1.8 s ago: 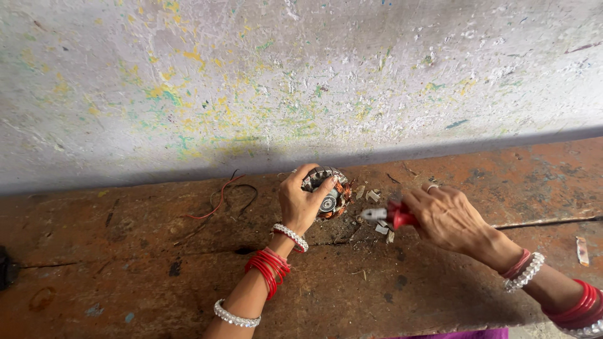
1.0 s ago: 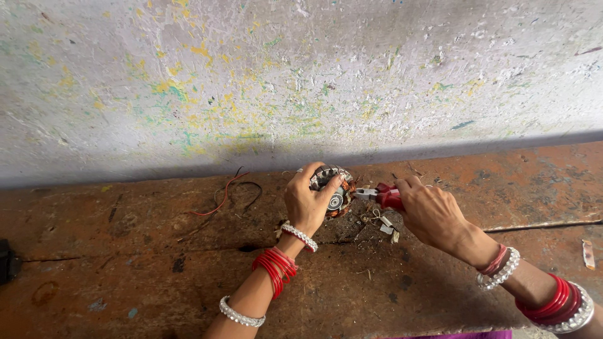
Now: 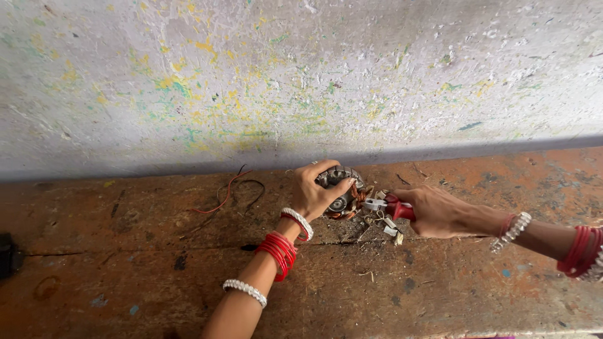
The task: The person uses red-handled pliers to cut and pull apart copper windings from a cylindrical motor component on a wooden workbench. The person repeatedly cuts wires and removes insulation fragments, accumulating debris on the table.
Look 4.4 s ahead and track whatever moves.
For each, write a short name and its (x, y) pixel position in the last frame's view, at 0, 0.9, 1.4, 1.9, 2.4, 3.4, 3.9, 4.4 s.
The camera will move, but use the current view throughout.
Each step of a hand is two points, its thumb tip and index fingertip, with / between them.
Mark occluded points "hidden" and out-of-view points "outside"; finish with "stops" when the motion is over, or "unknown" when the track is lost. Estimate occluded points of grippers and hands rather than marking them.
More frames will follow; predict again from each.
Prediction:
right hand: (404, 215)/(395, 218) (407, 219)/(398, 200) (410, 220)/(411, 203) (408, 216)/(410, 198) (405, 218)/(402, 197) (415, 220)/(412, 219) (426, 231)/(407, 211) (414, 217)/(406, 199)

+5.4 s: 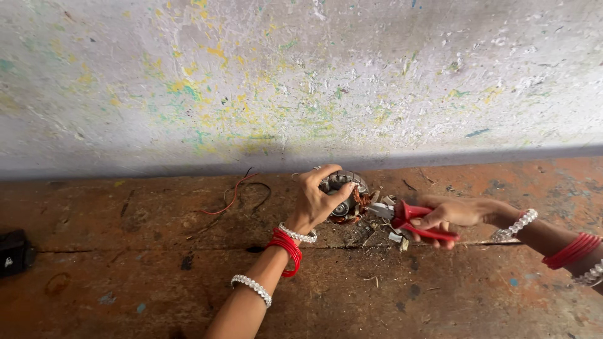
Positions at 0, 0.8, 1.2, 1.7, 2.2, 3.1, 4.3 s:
red-handled pliers: (410, 218) (421, 239) stops
right hand: (414, 227)/(410, 229) (389, 209)/(388, 195) (379, 213)/(373, 195) (380, 211)/(373, 193) (380, 215)/(373, 194) (380, 202)/(376, 194) (427, 268)/(403, 212)

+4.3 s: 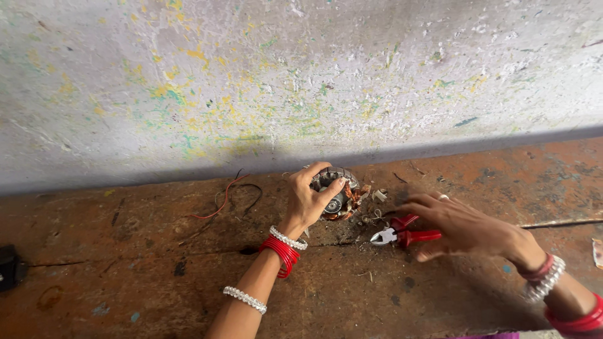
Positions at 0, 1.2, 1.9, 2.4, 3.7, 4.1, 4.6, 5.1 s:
red-handled pliers: (406, 231) (396, 203) (390, 205) (393, 204) (395, 194) (395, 196) (399, 199) (396, 202)
right hand: (414, 261)/(389, 207) (405, 222)/(401, 181) (392, 222)/(399, 188) (395, 208)/(400, 189) (401, 197)/(396, 179) (407, 186)/(395, 173) (416, 208)/(406, 191) (408, 223)/(389, 198)

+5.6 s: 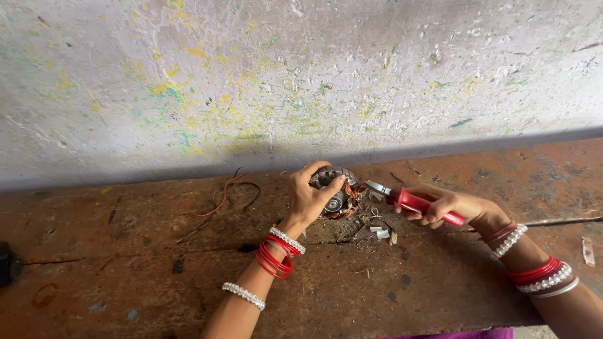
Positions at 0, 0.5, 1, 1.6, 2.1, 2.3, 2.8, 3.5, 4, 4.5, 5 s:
red-handled pliers: (410, 201) (448, 154) (399, 184) (397, 191) (401, 195) (399, 195) (397, 198) (402, 207) (400, 196) stops
left hand: (340, 181)/(335, 174) (338, 177)/(330, 170) (338, 177)/(329, 173) (342, 178)/(333, 177) (351, 179)/(341, 166) (354, 184)/(344, 168) (361, 191)/(346, 173) (358, 199)/(356, 180) (351, 187)/(346, 170) (355, 191)/(351, 173) (355, 193)/(351, 175)
right hand: (426, 222)/(396, 209) (453, 166)/(425, 152) (404, 197)/(401, 167) (408, 203)/(401, 170) (414, 204)/(416, 179) (399, 208)/(410, 171) (392, 209)/(402, 188) (416, 210)/(400, 204) (403, 201)/(401, 176) (406, 207)/(393, 183) (412, 201)/(408, 178)

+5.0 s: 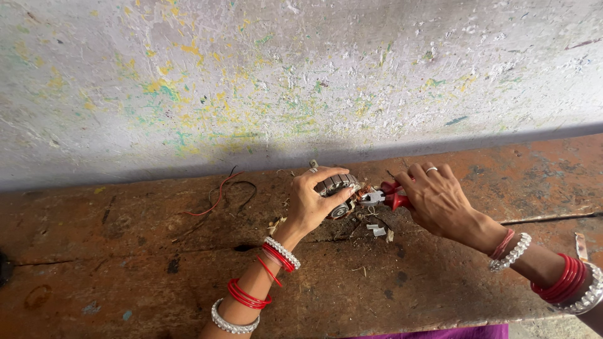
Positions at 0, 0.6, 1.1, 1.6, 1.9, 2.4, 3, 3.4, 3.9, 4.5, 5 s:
red-handled pliers: (397, 195) (397, 199) (399, 194) (395, 191) (395, 192) (396, 203) (403, 215) (402, 223) stops
left hand: (349, 191)/(346, 173) (347, 191)/(344, 175) (347, 188)/(343, 174) (344, 186)/(340, 172) (347, 188)/(342, 174) (343, 192)/(341, 176) (334, 176)/(331, 167) (333, 174)/(333, 164) (340, 183)/(333, 167) (337, 182)/(338, 165) (335, 182)/(336, 164)
right hand: (406, 199)/(402, 176) (412, 199)/(414, 200) (414, 199)/(412, 178) (407, 192)/(413, 184) (409, 193)/(405, 184) (411, 213)/(399, 208) (409, 223)/(410, 204) (370, 200)/(367, 192) (357, 200)/(356, 184) (367, 195)/(361, 178) (365, 197)/(353, 180)

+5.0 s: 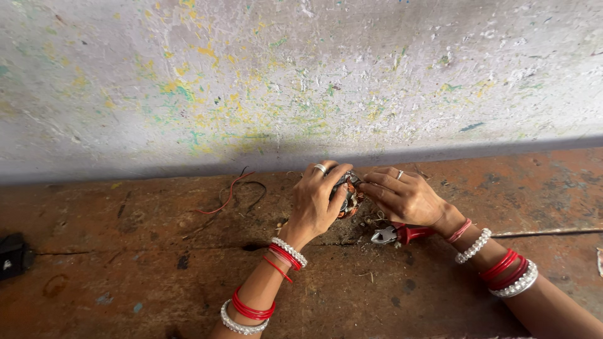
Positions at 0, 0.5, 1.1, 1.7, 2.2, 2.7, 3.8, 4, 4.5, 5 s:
red-handled pliers: (408, 231) (408, 231) (408, 231) (408, 231) (408, 231) (408, 231) (407, 227) (403, 225) (408, 214) (396, 185)
round motor stator with copper windings: (342, 193) (341, 192) (341, 193) (342, 193) (344, 193) (343, 193) (343, 190) (342, 190) (339, 190) (328, 195)
left hand: (344, 185)/(346, 167) (343, 184)/(345, 166) (345, 184)/(347, 167) (345, 185)/(347, 165) (346, 185)/(347, 166) (345, 185)/(347, 166) (351, 194)/(345, 169) (346, 190)/(343, 168) (345, 185)/(338, 169) (326, 177)/(317, 170)
right hand: (374, 201)/(362, 183) (374, 196)/(357, 184) (367, 192)/(357, 182) (358, 197)/(359, 184) (367, 180)/(364, 177) (357, 196)/(362, 178) (450, 234)/(412, 199) (436, 236)/(421, 212) (427, 218)/(419, 189) (404, 196)/(408, 162)

